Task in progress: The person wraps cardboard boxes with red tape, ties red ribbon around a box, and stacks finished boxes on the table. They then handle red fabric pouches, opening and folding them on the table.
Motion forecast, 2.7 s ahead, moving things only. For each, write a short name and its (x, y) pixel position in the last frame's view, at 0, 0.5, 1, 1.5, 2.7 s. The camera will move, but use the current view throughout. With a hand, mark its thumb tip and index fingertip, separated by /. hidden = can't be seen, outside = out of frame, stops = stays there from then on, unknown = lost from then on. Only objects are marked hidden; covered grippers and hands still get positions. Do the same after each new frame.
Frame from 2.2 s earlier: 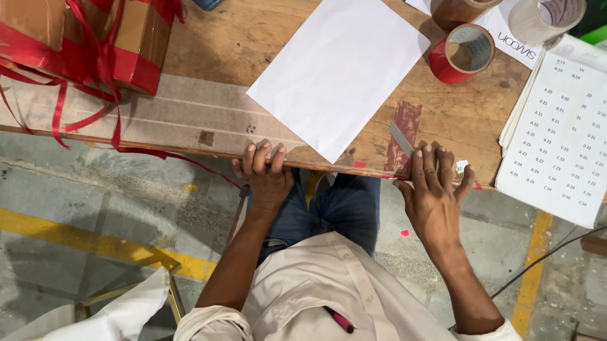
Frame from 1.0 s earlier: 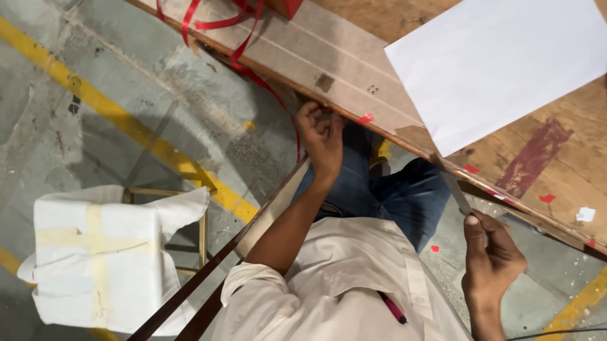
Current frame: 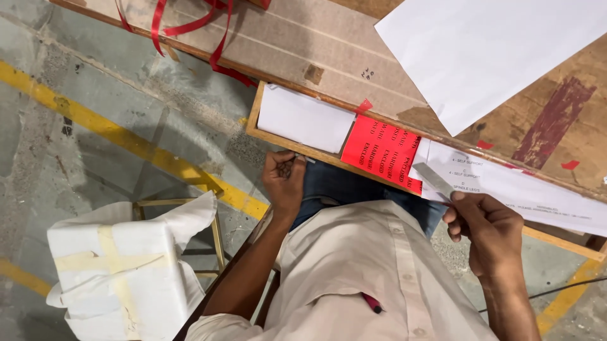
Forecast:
metal cutter blade: (434, 180) (410, 153) (403, 151) stops
left hand: (301, 158)/(294, 158) (298, 159)/(291, 157) (314, 153)/(288, 154) (314, 152)/(287, 154) (317, 165)/(286, 153)
right hand: (461, 196)/(453, 201) (423, 176)/(432, 159) (426, 207)/(430, 189) (423, 199)/(433, 188) (419, 210)/(419, 185)

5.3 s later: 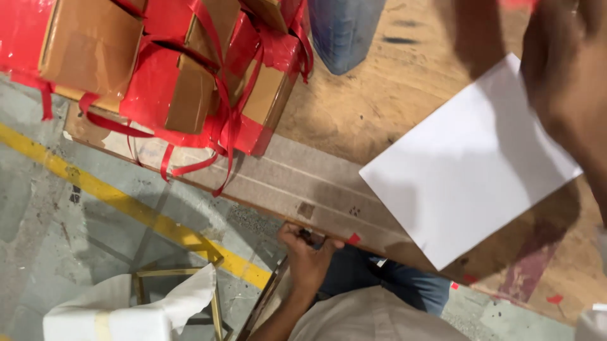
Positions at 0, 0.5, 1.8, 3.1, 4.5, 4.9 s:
red HARDWARE zip pouch: (517, 5) (478, 221) (472, 188) (480, 188) (485, 195) (489, 192)
left hand: (336, 236)/(303, 225) (437, 282)/(435, 268) (502, 230)/(511, 221) (444, 254)/(445, 248) (446, 190)/(456, 182) (451, 173)/(457, 149)
right hand: (542, 72)/(538, 79) (483, 276)/(489, 261) (514, 231)/(511, 226) (540, 205)/(537, 207) outside outside

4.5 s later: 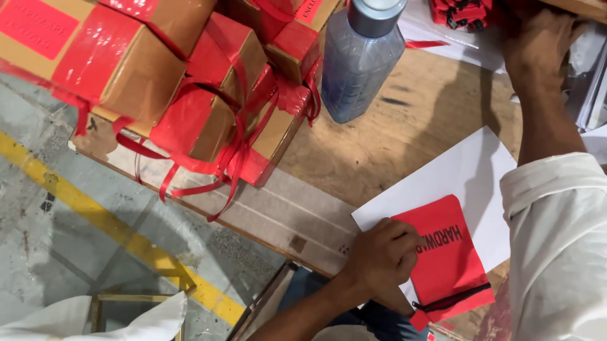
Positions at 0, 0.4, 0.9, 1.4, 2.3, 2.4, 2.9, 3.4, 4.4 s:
red HARDWARE zip pouch: hidden (508, 50) (499, 255) (489, 312) (455, 309) (450, 308) (473, 224) (472, 219) (472, 219)
left hand: (411, 252)/(420, 245) (415, 238)/(421, 218) (471, 313)/(480, 266) outside outside/(441, 340) outside/(432, 317) (416, 324)/(419, 307) (391, 252)/(397, 240) (396, 250)/(397, 237)
right hand: (511, 34)/(515, 13) (512, 113)/(516, 114) (480, 327)/(488, 309) outside outside outside (530, 284)/(547, 281) (514, 140)/(515, 125) outside

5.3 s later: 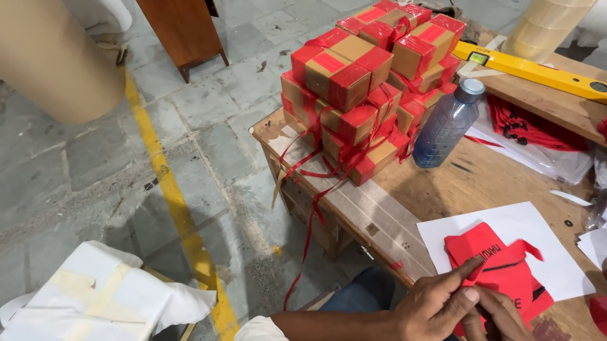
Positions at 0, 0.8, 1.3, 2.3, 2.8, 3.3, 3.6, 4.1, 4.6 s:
red HARDWARE zip pouch: (503, 282) outside (524, 271) (515, 275) stops
red HARDWARE zip pouch: hidden hidden hidden hidden (533, 108) (505, 253) (489, 277) (486, 281) (489, 297)
left hand: (474, 295)/(479, 261) (471, 328)/(483, 324) (451, 289)/(461, 274) (429, 236)/(435, 229) (428, 233)/(433, 225) (479, 270)/(469, 241) (466, 288)/(454, 256) (473, 323)/(476, 311) (441, 300)/(447, 287)
right hand: (466, 305)/(474, 288) outside (560, 308)/(574, 303) (526, 116)/(538, 109) (559, 130)/(559, 123) (509, 297)/(512, 286) (501, 315)/(523, 303) (481, 327)/(508, 325) outside

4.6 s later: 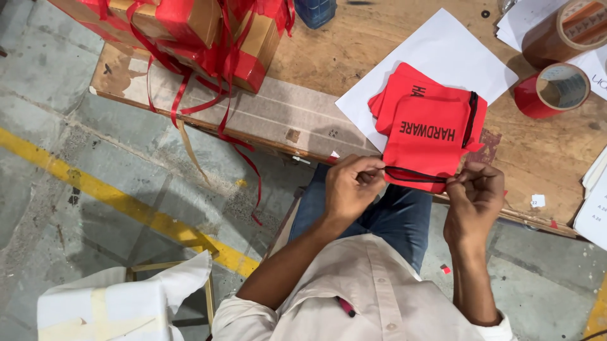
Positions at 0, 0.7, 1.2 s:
red HARDWARE zip pouch: (424, 142) (458, 95) (431, 100)
left hand: (382, 175)/(382, 161) (426, 197)/(434, 181) (372, 123)/(372, 114)
right hand: (455, 180)/(474, 169) (494, 95)/(518, 64) (454, 31)/(458, 10)

